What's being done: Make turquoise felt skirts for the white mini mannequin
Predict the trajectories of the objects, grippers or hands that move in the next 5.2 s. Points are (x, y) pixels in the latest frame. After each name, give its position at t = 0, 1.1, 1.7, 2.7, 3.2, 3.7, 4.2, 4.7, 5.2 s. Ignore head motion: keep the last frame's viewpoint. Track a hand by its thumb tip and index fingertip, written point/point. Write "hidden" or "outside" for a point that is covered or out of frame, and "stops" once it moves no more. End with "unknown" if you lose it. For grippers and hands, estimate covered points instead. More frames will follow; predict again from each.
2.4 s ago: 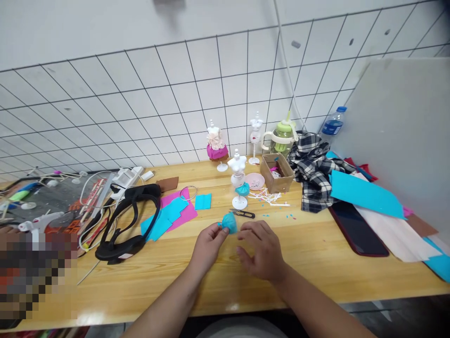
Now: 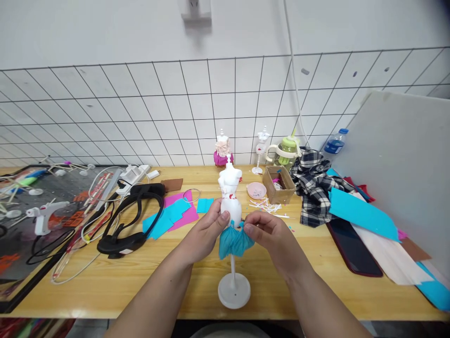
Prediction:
gathered turquoise skirt piece: (234, 241) (239, 242) (241, 243) (247, 238) (249, 230) (252, 228) (248, 224) (251, 228) (247, 230)
left hand: (229, 212)/(237, 203) (235, 215)/(240, 202) (239, 215)/(242, 206) (242, 223)/(239, 209) (239, 219)/(229, 203) (240, 219)/(228, 204) (239, 217)/(227, 206) (242, 220)/(228, 208) (239, 217)/(227, 210)
right hand: (242, 226)/(244, 228) (248, 226)/(250, 228) (253, 225)/(253, 225) (251, 228)/(249, 219) (257, 232)/(257, 233) (260, 227)/(258, 217) (264, 228)/(265, 218) (257, 235)/(255, 232) (260, 234)/(254, 233)

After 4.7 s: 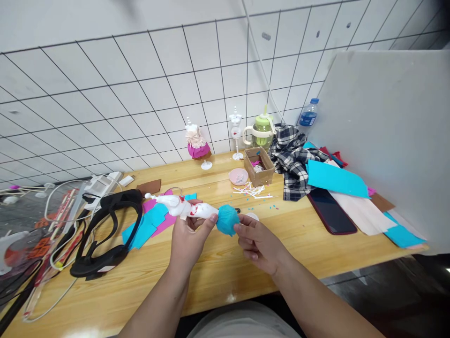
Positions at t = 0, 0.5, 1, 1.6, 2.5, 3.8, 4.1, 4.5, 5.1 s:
white mini mannequin with red marks: (201, 210) (199, 211) (196, 211) (180, 211) (188, 214) (204, 202) (224, 180) (248, 167) (184, 198)
gathered turquoise skirt piece: (227, 220) (224, 222) (222, 221) (209, 216) (208, 233) hidden (217, 199) (240, 183) (202, 209)
left hand: (216, 214)/(202, 204) (213, 211)/(202, 206) (209, 207)/(203, 211) (194, 215)/(185, 201) (192, 233)/(187, 201) unknown
right hand: (233, 226)/(234, 222) (236, 224)/(232, 223) (226, 239)/(225, 226) (252, 229)/(248, 225) (228, 231)/(218, 228) (224, 221)/(223, 225) (225, 212)/(221, 217) (239, 194)/(235, 196) (217, 216)/(213, 219)

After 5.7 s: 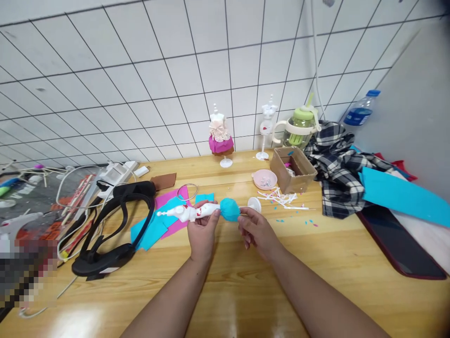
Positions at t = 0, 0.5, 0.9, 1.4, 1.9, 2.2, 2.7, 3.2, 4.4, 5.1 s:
white mini mannequin with red marks: (207, 210) (213, 211) (215, 212) (211, 217) (218, 228) (219, 228) (221, 230) (222, 232) (223, 235) (215, 167)
gathered turquoise skirt piece: (230, 209) (235, 213) (238, 215) (237, 219) (243, 230) (241, 232) (243, 238) (244, 234) (243, 236) (232, 182)
left hand: (218, 210)/(206, 200) (225, 212)/(213, 202) (227, 214)/(216, 204) (227, 221)/(206, 206) (233, 237)/(213, 223) (233, 237)/(214, 222) (234, 238)/(216, 224) (233, 240)/(217, 226) (232, 243)/(219, 229) (228, 170)/(217, 163)
right hand: (237, 217)/(235, 213) (238, 220)/(237, 222) (237, 224)/(235, 224) (250, 213)/(247, 220) (249, 218)/(256, 228) (244, 225)/(246, 229) (244, 228)/(248, 235) (245, 221)/(250, 229) (246, 223)/(252, 231) (281, 194)/(275, 198)

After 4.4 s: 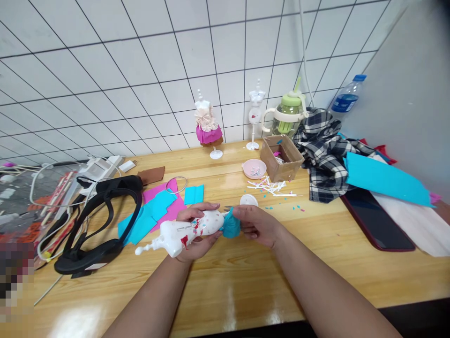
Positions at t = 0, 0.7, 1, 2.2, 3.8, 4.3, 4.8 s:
white mini mannequin with red marks: (208, 223) (198, 156) (226, 150) stops
gathered turquoise skirt piece: (231, 224) (218, 171) (234, 167) stops
turquoise felt sheet: (160, 205) (160, 205) (160, 205) (160, 205) (160, 205) (160, 205) (148, 210)
left hand: (219, 231)/(203, 218) (213, 159)/(201, 152) (236, 152)/(227, 143) (211, 227)/(213, 213) (212, 228)/(209, 210) (174, 220)/(176, 208) (139, 223)/(135, 228)
right hand: (232, 211)/(239, 219) (268, 182)/(262, 186) (267, 184)/(259, 187) (247, 199)/(245, 200) unknown

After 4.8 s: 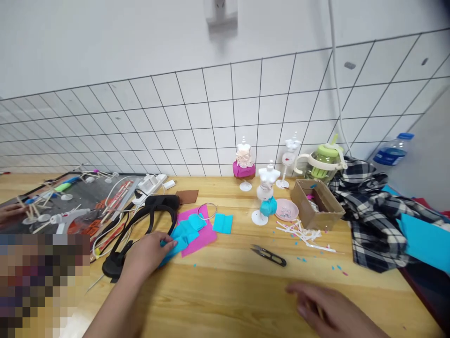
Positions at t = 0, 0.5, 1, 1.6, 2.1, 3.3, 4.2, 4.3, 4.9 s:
turquoise felt sheet: (186, 232) (228, 247) (257, 261) (250, 265) (262, 266) (241, 259) stops
black thread snips: (269, 255) (269, 255) (269, 255) (269, 255) (269, 255) (272, 256) (273, 253) (272, 254) (263, 265)
left hand: (176, 243)/(171, 247) (237, 241)/(238, 242) (249, 250)/(251, 251) (253, 254)/(252, 251) (258, 285)/(246, 277) (247, 263)/(243, 248) (248, 258)/(247, 249) (247, 258)/(246, 247) (248, 258)/(247, 242)
right hand: (299, 304)/(287, 292) (263, 266)/(257, 254) (269, 252)/(264, 258) (260, 266)/(259, 254) (281, 241)/(282, 257) (283, 259)/(282, 261) (278, 252)/(272, 267) (276, 255)/(272, 271) (268, 262)/(271, 281)

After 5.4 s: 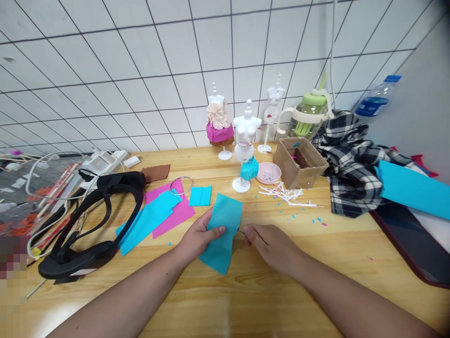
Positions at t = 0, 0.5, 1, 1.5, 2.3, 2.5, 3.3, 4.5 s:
left hand: (227, 228)/(229, 213) (227, 229)/(228, 211) (232, 233)/(225, 203) (231, 229)/(219, 197) (231, 230)/(219, 197) (232, 232)/(221, 197) (231, 233)/(221, 197) (232, 236)/(225, 200)

